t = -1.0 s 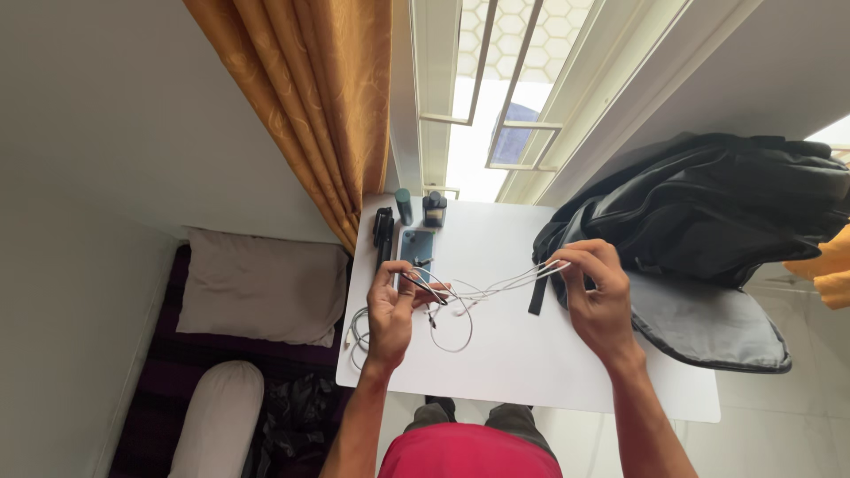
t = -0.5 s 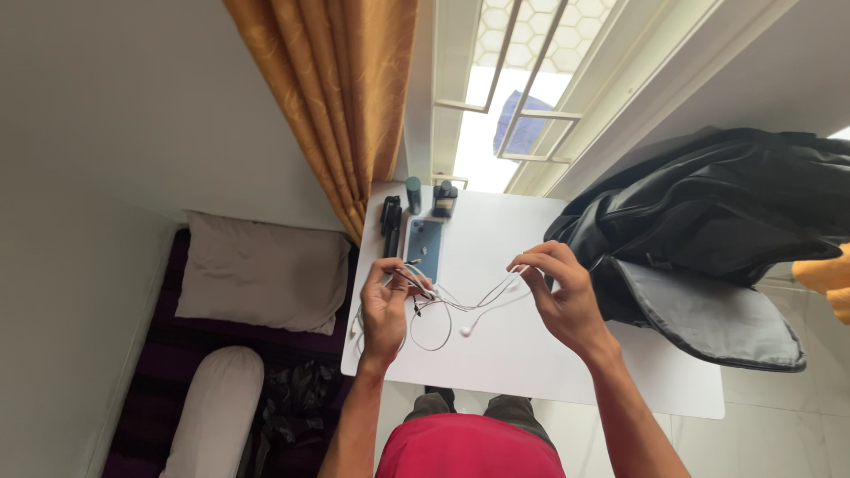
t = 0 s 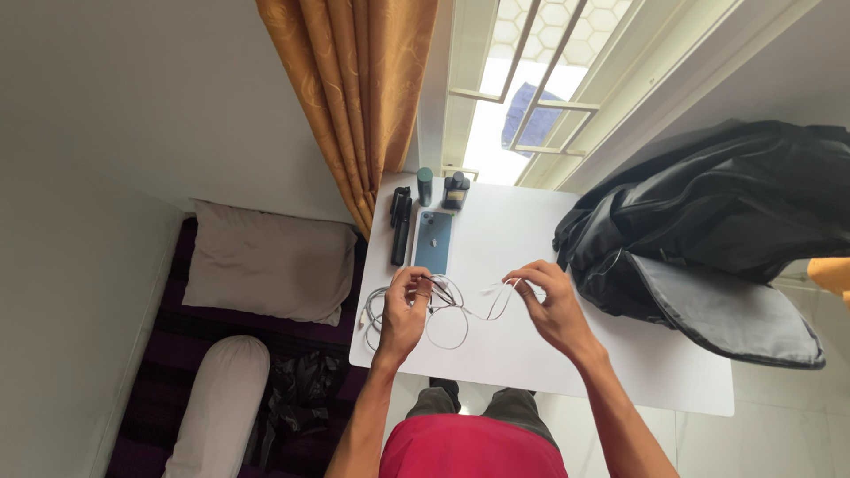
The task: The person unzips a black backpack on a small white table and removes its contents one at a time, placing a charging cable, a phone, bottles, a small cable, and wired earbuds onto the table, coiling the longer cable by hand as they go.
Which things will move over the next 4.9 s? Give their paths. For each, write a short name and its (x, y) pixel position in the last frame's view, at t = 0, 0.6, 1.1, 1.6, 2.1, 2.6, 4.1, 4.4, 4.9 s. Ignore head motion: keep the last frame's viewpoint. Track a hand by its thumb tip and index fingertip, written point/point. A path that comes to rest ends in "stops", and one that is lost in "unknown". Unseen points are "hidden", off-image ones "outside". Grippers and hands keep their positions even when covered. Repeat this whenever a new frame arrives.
white wired earbuds: (470, 305) (534, 301) (568, 302) (564, 305) (617, 341) (728, 477) outside outside (589, 460)
short black USB cable: (437, 288) (457, 287) (494, 306) (503, 302) stops
left hand: (429, 279)/(433, 280) (451, 292)/(452, 297) (487, 302)/(473, 283) (564, 324)/(566, 278) (578, 322)/(576, 322) (694, 457)/(696, 463) outside outside outside
right hand: (512, 285)/(507, 282) (591, 293)/(585, 296) (614, 307)/(604, 311) (590, 320)/(576, 323) (688, 375)/(661, 379) outside outside outside outside/(567, 439)

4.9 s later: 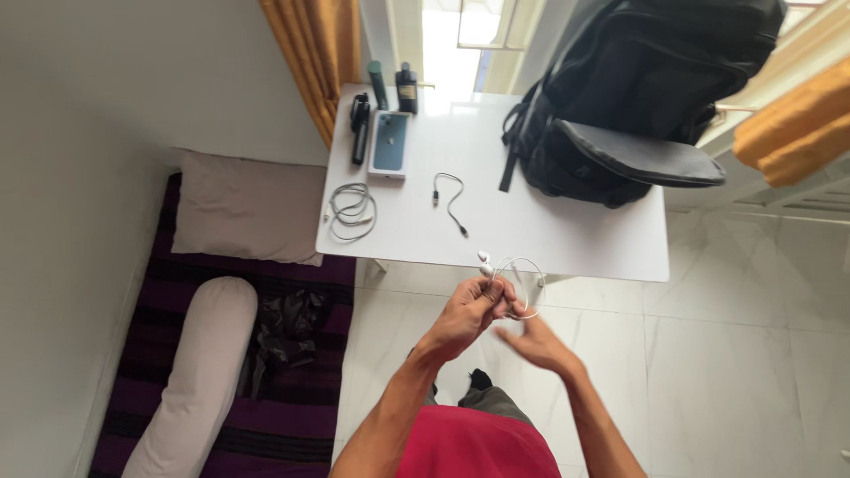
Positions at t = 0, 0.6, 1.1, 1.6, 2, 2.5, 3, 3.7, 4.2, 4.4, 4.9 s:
white wired earbuds: (505, 281) (395, 281) (410, 283) (404, 279) (406, 273) (483, 270) (495, 251) (451, 248) (431, 210) (415, 196) (385, 190)
left hand: (501, 280)/(513, 299) (375, 257)/(387, 276) (407, 285)/(421, 294) (396, 264)/(410, 276) (372, 244)/(382, 263) (481, 269)/(494, 286) (503, 253)/(515, 265) (434, 232)/(440, 251) (433, 211)/(444, 230) (412, 184)/(436, 207) (374, 180)/(386, 188)
right hand: (493, 328)/(497, 285) (478, 295)/(480, 302) (440, 288)/(431, 284) (427, 305)/(437, 309) (492, 305)/(496, 322) (527, 257)/(517, 264) (503, 277)/(517, 272) (536, 245)/(548, 243) (468, 199)/(478, 199) (433, 200)/(443, 199) (413, 222)/(424, 222)

